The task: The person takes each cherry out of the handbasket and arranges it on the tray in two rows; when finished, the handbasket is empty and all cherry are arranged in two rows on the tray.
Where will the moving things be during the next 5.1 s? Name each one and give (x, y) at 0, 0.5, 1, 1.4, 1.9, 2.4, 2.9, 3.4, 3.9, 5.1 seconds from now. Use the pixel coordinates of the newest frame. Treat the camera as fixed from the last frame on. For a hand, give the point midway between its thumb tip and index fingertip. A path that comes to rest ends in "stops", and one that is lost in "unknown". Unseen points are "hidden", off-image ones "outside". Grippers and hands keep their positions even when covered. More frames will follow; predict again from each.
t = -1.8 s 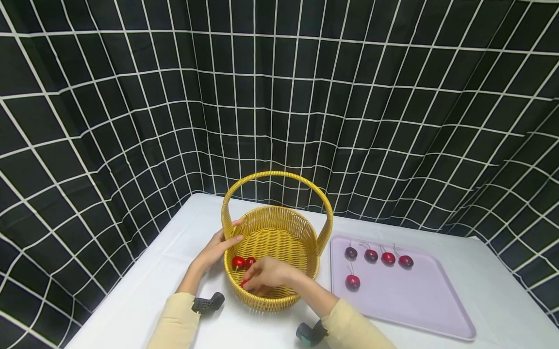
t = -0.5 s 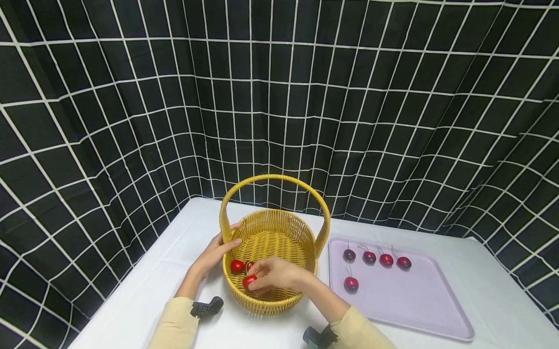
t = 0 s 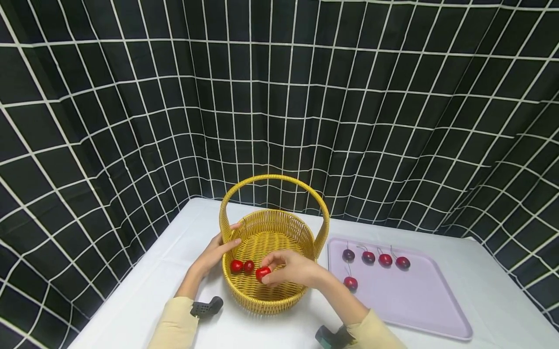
red cherry: (263, 274) (287, 272) (312, 273) (325, 276) (341, 275) (355, 277) (365, 281) (368, 285) stops
right hand: (268, 276) (291, 274) (317, 274) (329, 276) (345, 276) (361, 278) (371, 283) (374, 285) stops

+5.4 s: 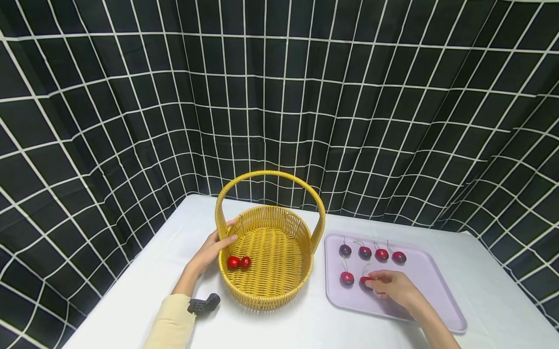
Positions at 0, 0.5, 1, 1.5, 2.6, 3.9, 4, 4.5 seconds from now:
right hand: (374, 280) (375, 280) (383, 264) (366, 256) (301, 252) (269, 255) (268, 256) (262, 256)

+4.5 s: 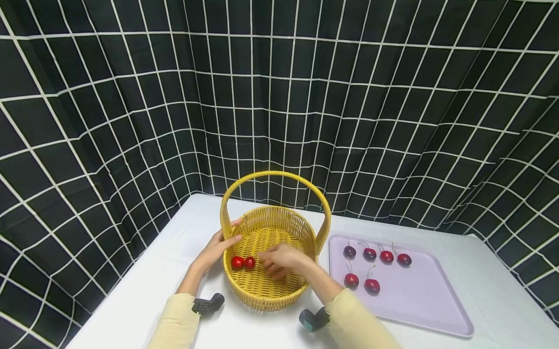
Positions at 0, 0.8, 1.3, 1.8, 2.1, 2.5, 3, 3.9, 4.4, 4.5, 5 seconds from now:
red cherry: (250, 263) (250, 263) (248, 268) (247, 269) (249, 269) (251, 267) (257, 262) (261, 265) (261, 265) (261, 263) (267, 260)
right hand: (266, 257) (253, 261) (249, 270) (250, 276) (252, 276) (254, 275) (255, 265) (263, 271) (263, 272) (263, 269) (271, 261)

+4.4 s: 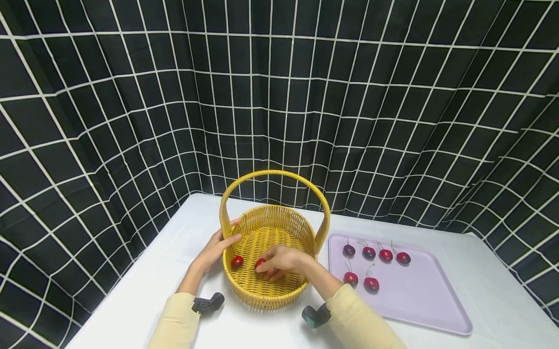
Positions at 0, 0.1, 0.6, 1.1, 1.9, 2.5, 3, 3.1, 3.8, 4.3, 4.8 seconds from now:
red cherry: (260, 264) (260, 263) (267, 259) (278, 259) (307, 271) (333, 271) (357, 271) (362, 272) (387, 278) (391, 284) (392, 284)
right hand: (262, 271) (262, 269) (270, 261) (282, 260) (310, 272) (337, 270) (362, 269) (366, 269) (391, 278) (396, 284) (397, 283)

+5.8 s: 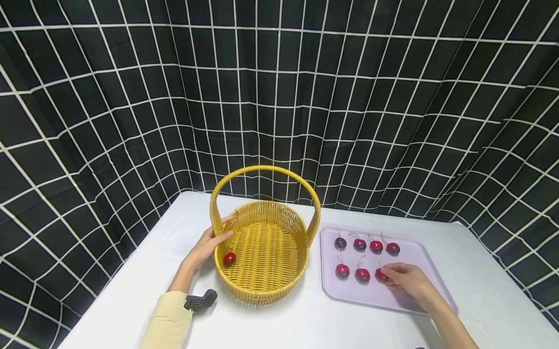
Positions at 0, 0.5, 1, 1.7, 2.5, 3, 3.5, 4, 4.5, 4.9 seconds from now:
right hand: (390, 270) (388, 271) (389, 270) (397, 251) (339, 247) (297, 242) (271, 241) (256, 240) (239, 248) (230, 255)

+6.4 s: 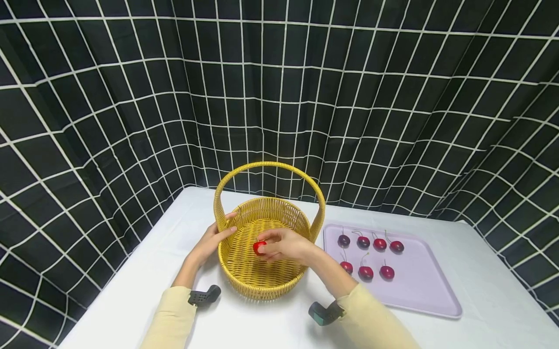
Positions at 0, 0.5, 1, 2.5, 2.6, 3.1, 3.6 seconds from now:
red cherry: (259, 248) (284, 251) (314, 255) (404, 274) stops
right hand: (263, 247) (288, 250) (317, 253) (409, 275) stops

